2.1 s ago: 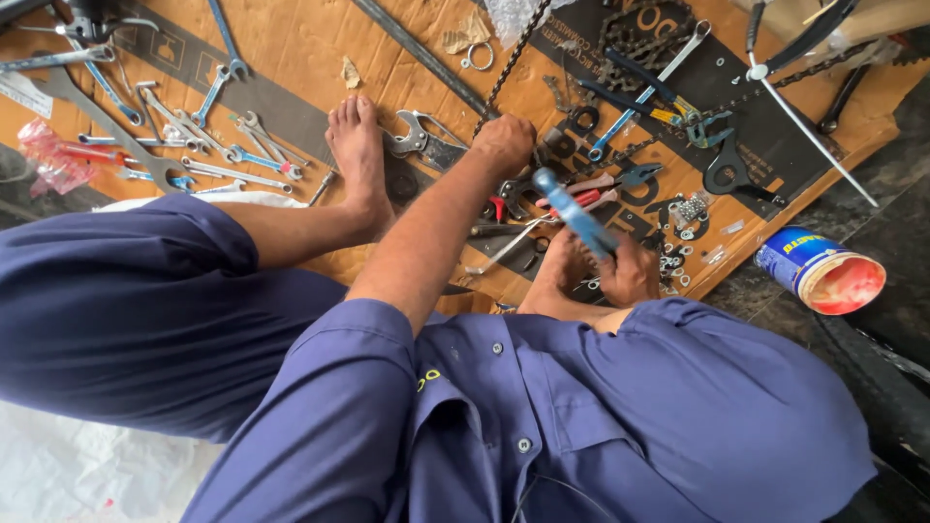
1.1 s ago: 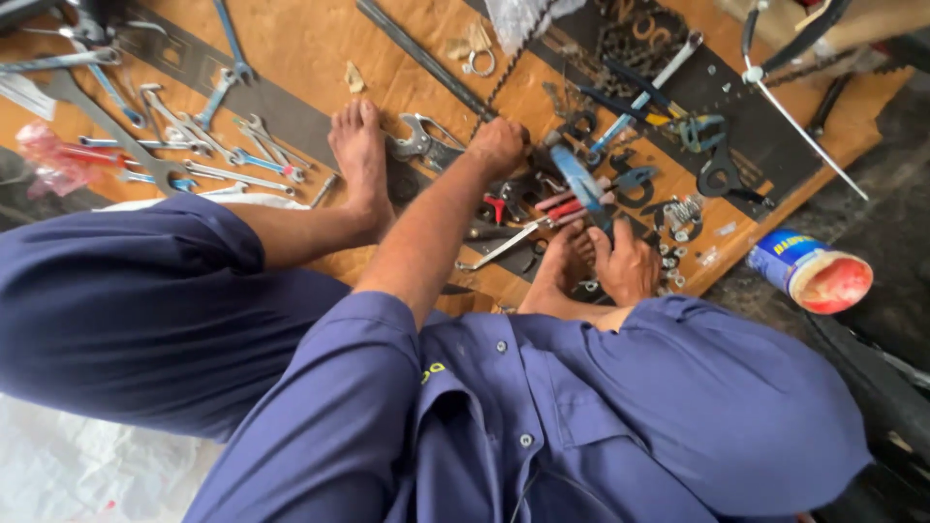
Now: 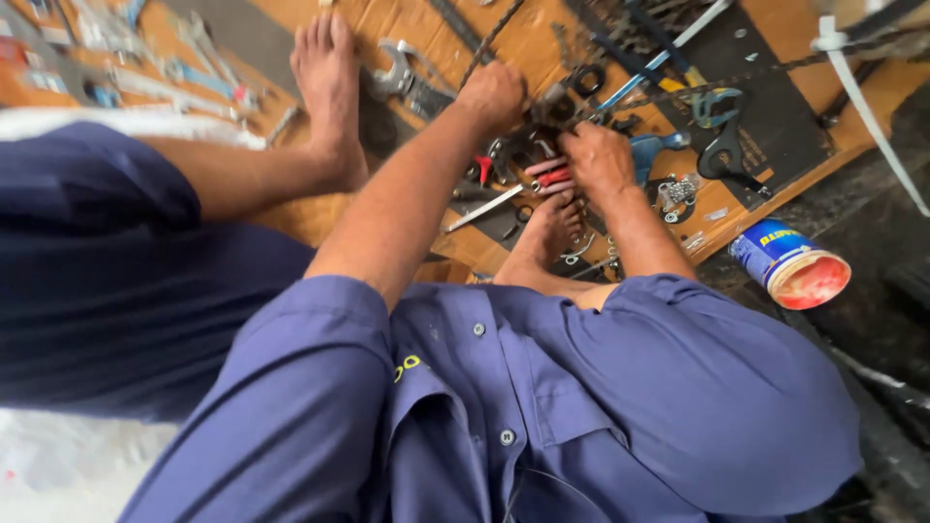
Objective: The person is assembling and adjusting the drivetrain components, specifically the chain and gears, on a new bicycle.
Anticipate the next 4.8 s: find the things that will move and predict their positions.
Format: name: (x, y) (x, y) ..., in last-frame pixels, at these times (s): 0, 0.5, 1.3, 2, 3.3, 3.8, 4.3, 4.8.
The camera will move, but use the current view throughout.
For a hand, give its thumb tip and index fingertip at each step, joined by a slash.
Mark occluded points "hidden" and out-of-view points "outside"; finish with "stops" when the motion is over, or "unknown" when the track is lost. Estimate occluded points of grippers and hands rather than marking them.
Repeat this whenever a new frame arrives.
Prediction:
blue claw hammer: (642, 169) (642, 169) (642, 169) (642, 169) (642, 169) (642, 169) (642, 169) (618, 149)
bicycle chain loop: (482, 52) (483, 30) (456, 49) (448, 30) outside outside outside outside
left hand: (523, 108)/(515, 96) (516, 104)/(512, 99) (507, 100)/(504, 96) (505, 94)/(499, 90) (521, 69)/(511, 65) (523, 70)/(509, 59) (522, 63)/(510, 60) (525, 58)/(510, 47)
right hand: (572, 144)/(569, 143) (567, 152)/(570, 144) (550, 143)/(564, 123) (693, 216)/(706, 205) (551, 74)/(549, 66) (533, 76)/(549, 58) (582, 89)/(616, 64) (606, 165)/(622, 157)

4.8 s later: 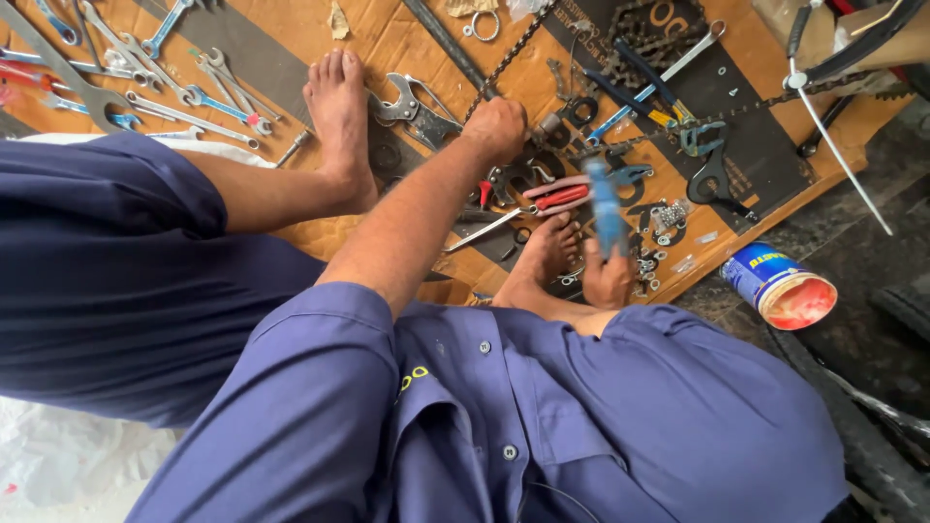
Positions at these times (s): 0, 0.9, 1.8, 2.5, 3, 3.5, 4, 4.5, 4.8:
blue claw hammer: (607, 221) (584, 216) (603, 122) (588, 121) (567, 132) (564, 137) (610, 197) (649, 194) (578, 182)
left hand: (525, 133)/(511, 122) (514, 126)/(509, 123) (529, 156)/(534, 150) (533, 153)/(534, 147) (521, 142)/(519, 132) (516, 141)/(508, 135) (503, 149)/(509, 130) (507, 147)/(512, 135) (511, 140)/(514, 125)
right hand: (596, 235)/(610, 228) (571, 226)/(577, 218) (569, 159)/(591, 140) (559, 155)/(577, 147) (548, 162)/(571, 155) (548, 164)/(570, 159) (594, 224)/(603, 213) (607, 210)/(617, 200) (574, 209)/(595, 201)

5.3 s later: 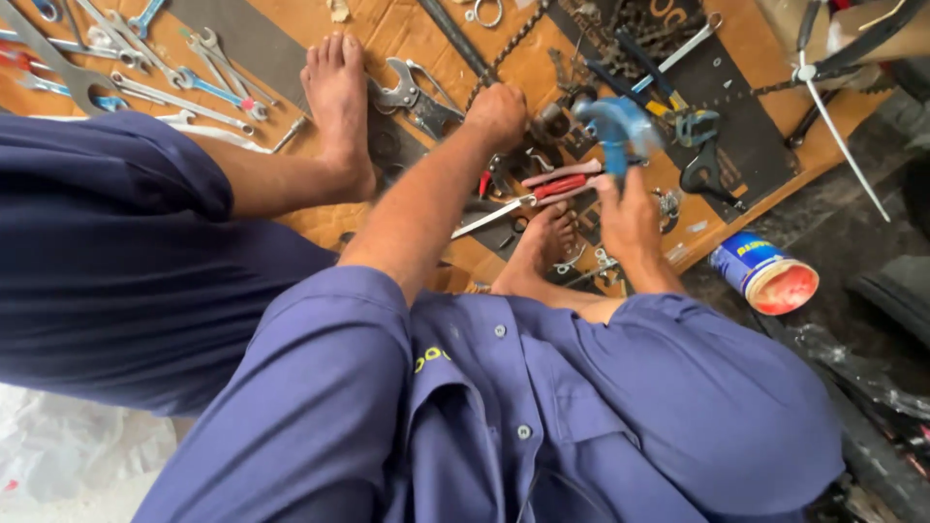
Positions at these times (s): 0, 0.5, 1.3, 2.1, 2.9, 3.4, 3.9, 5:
blue claw hammer: (616, 153) (613, 172) (585, 165) (641, 146) (598, 165) (633, 230) (638, 232) (642, 206)
bicycle chain loop: (498, 61) (498, 64) (505, 62) (495, 52) (497, 69) (566, 129) (582, 136) (659, 200)
left hand: (524, 126)/(517, 119) (515, 115)/(515, 109) (518, 118)/(515, 105) (524, 120)/(513, 105) (520, 128)/(513, 110) (546, 137)/(553, 119) (557, 138)/(560, 127) (629, 184)/(640, 173)
right hand: (603, 186)/(617, 182) (594, 199)/(612, 192) (581, 191)/(598, 186) (618, 177)/(625, 166) (585, 185)/(606, 185) (614, 240)/(633, 237) (623, 253)/(644, 253) (669, 229)/(679, 210)

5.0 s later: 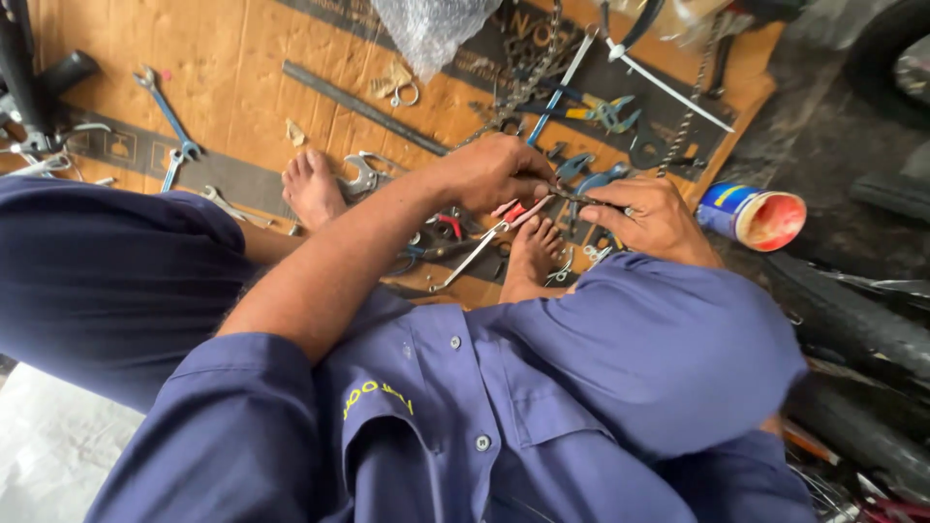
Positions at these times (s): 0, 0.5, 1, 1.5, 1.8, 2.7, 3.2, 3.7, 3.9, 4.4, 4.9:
bicycle chain loop: (570, 196) (672, 104) (672, 142) (613, 155) (521, 177) (476, 167) (476, 168) (477, 166) (467, 161) (422, 124) (420, 123)
left hand: (540, 194)/(549, 182) (560, 77)/(561, 39) (517, 110)/(515, 75) (574, 175)/(563, 125) (478, 195)/(481, 168) (465, 164)/(457, 158) (459, 160)/(452, 152) (458, 154)/(454, 146) (455, 153)/(451, 144) (445, 145)/(444, 145) (442, 137)/(443, 146)
right hand: (586, 215)/(590, 197) (778, 181)/(784, 163) (773, 205)/(785, 183) (653, 222)/(642, 199) (559, 182)/(557, 170) (506, 189)/(498, 180) (504, 184)/(498, 178) (487, 179)/(492, 171) (469, 183)/(461, 172) (443, 201)/(436, 198) (478, 183)/(475, 177)

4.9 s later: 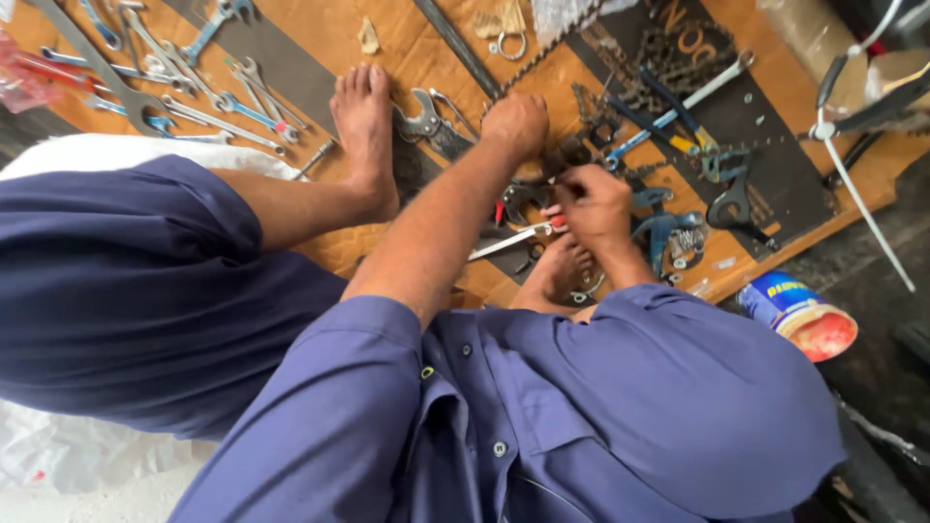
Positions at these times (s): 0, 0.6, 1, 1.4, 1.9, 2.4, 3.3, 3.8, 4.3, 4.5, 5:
blue claw hammer: (657, 247) (657, 247) (657, 247) (657, 247) (661, 232) (648, 229) (635, 245) (654, 241) (688, 247) (784, 318) (784, 318)
bicycle chain loop: (517, 78) (551, 160) (550, 160) (550, 159) (521, 62) (525, 58) (525, 63) (541, 55) (564, 74) (627, 226) outside
left hand: (536, 106)/(531, 114) (535, 128)/(534, 111) (531, 122)/(533, 109) (534, 124)/(535, 110) (535, 101)/(535, 101) (537, 95)/(536, 99) (541, 95)/(535, 105) (551, 104)/(546, 107) (553, 160)/(548, 150) (586, 244)/(588, 228) unknown
right hand: (561, 186)/(561, 178) (567, 176)/(568, 171) (554, 170)/(572, 162) (555, 172)/(574, 161) (617, 231)/(660, 229) (632, 247)/(650, 234) (616, 259)/(635, 243) (627, 242)/(642, 226) (665, 254)/(682, 236) (628, 260)/(635, 235) outside

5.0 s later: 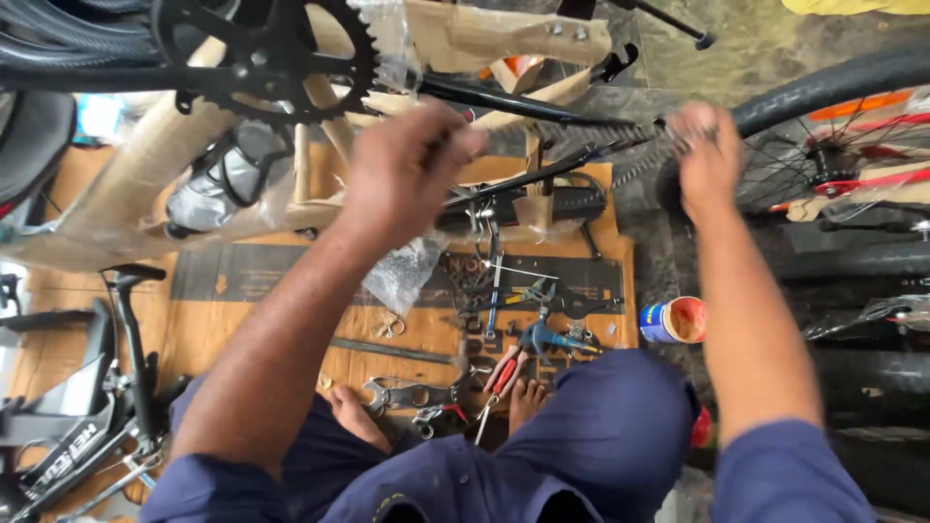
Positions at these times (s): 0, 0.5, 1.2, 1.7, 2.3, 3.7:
bicycle chain loop: (596, 148) (554, 168) (410, 33) (461, 13) (457, 53) (486, 69)
left hand: (486, 159)/(470, 158) (410, 139)/(388, 129) outside outside (221, 50)/(213, 22) (239, 53)/(200, 12)
right hand: (692, 130)/(691, 114) (662, 163)/(654, 152) (611, 4)/outside (662, 25)/(652, 27) (627, 108)/(628, 91) (664, 182)/(662, 168)

